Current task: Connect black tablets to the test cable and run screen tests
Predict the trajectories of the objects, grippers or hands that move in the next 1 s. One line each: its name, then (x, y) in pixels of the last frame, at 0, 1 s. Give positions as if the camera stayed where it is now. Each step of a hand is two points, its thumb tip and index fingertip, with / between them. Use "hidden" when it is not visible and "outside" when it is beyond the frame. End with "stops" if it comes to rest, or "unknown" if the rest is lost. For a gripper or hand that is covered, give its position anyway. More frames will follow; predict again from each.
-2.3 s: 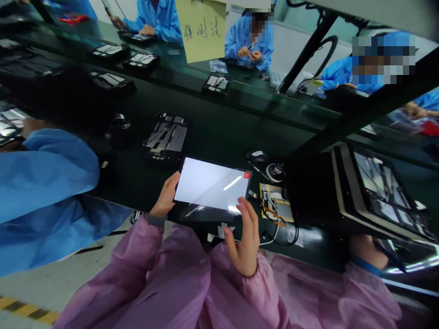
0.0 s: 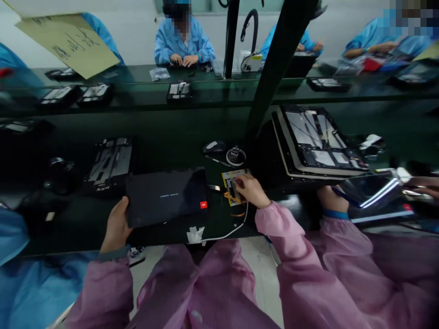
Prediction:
white test cable: (244, 222) (232, 211)
right hand: (235, 183)/(233, 182) (214, 187)/(214, 188)

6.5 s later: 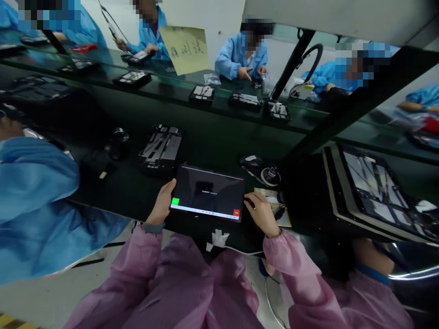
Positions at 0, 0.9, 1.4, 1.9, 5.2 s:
white test cable: (255, 253) (256, 253) (263, 245) (270, 238) (270, 238)
right hand: (247, 200)/(242, 198) (245, 200)/(242, 199) (233, 221)/(231, 205) (212, 228)/(207, 213) (285, 240)/(284, 235)

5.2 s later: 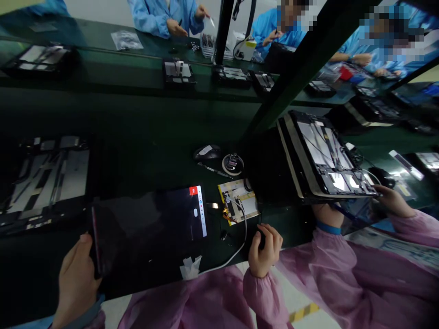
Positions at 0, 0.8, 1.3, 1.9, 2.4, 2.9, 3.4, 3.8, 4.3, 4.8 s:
white test cable: (245, 239) (245, 239) (245, 242) (244, 245) (245, 247) (246, 251) (250, 259) (241, 305) stops
right hand: (259, 233)/(258, 227) (263, 226)/(259, 217) (241, 194)/(235, 188) (241, 197)/(235, 190) (240, 195)/(235, 188) (239, 195)/(235, 188) (244, 196)/(238, 189) (234, 251)/(229, 241) (236, 244)/(231, 242) (242, 246)/(235, 245)

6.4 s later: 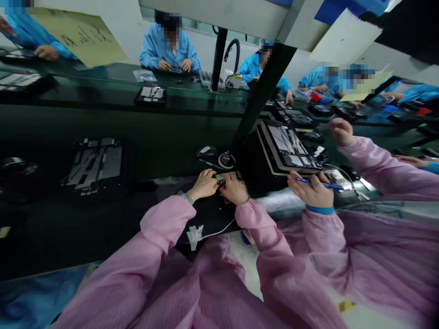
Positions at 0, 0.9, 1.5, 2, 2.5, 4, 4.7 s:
black tablet: (171, 195) (169, 185) (171, 199) (163, 156) (156, 116) (85, 122) (85, 122)
black tablet: (95, 164) (95, 164) (95, 164) (95, 164) (95, 164) (163, 207) (157, 210)
orange ribbon cable: (219, 186) (229, 194) (235, 200) stops
left hand: (218, 185)/(217, 186) (123, 205)/(120, 193) (133, 213)/(132, 203) (126, 179)/(124, 160) (58, 182)/(49, 176) (129, 231)/(120, 225) (133, 244)/(127, 221)
right hand: (225, 186)/(227, 180) (213, 187)/(211, 181) (212, 196)/(208, 191) (209, 153)/(205, 156) (171, 117)/(175, 116) (177, 179)/(174, 180) (179, 211)/(173, 206)

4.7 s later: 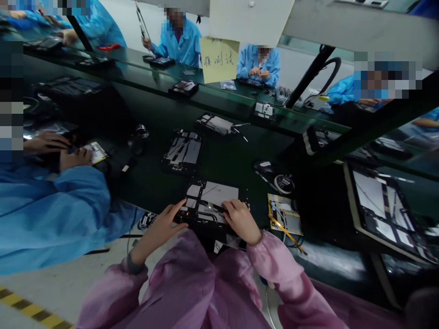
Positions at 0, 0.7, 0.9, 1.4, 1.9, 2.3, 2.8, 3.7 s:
black tablet: (209, 204) (216, 207) (215, 207) (216, 202) (219, 211) (219, 214) (213, 208) (219, 214)
left hand: (186, 222)/(186, 201) (189, 224)/(194, 208) (191, 227)/(197, 211) (178, 215)/(182, 199) (185, 178)/(184, 181) (198, 205)/(193, 186) unknown
right hand: (226, 214)/(223, 207) (249, 217)/(247, 208) (251, 212)/(248, 207) (267, 205)/(257, 201) (269, 200)/(262, 206) (257, 205)/(253, 210) (248, 203)/(245, 203) (254, 209)/(255, 210)

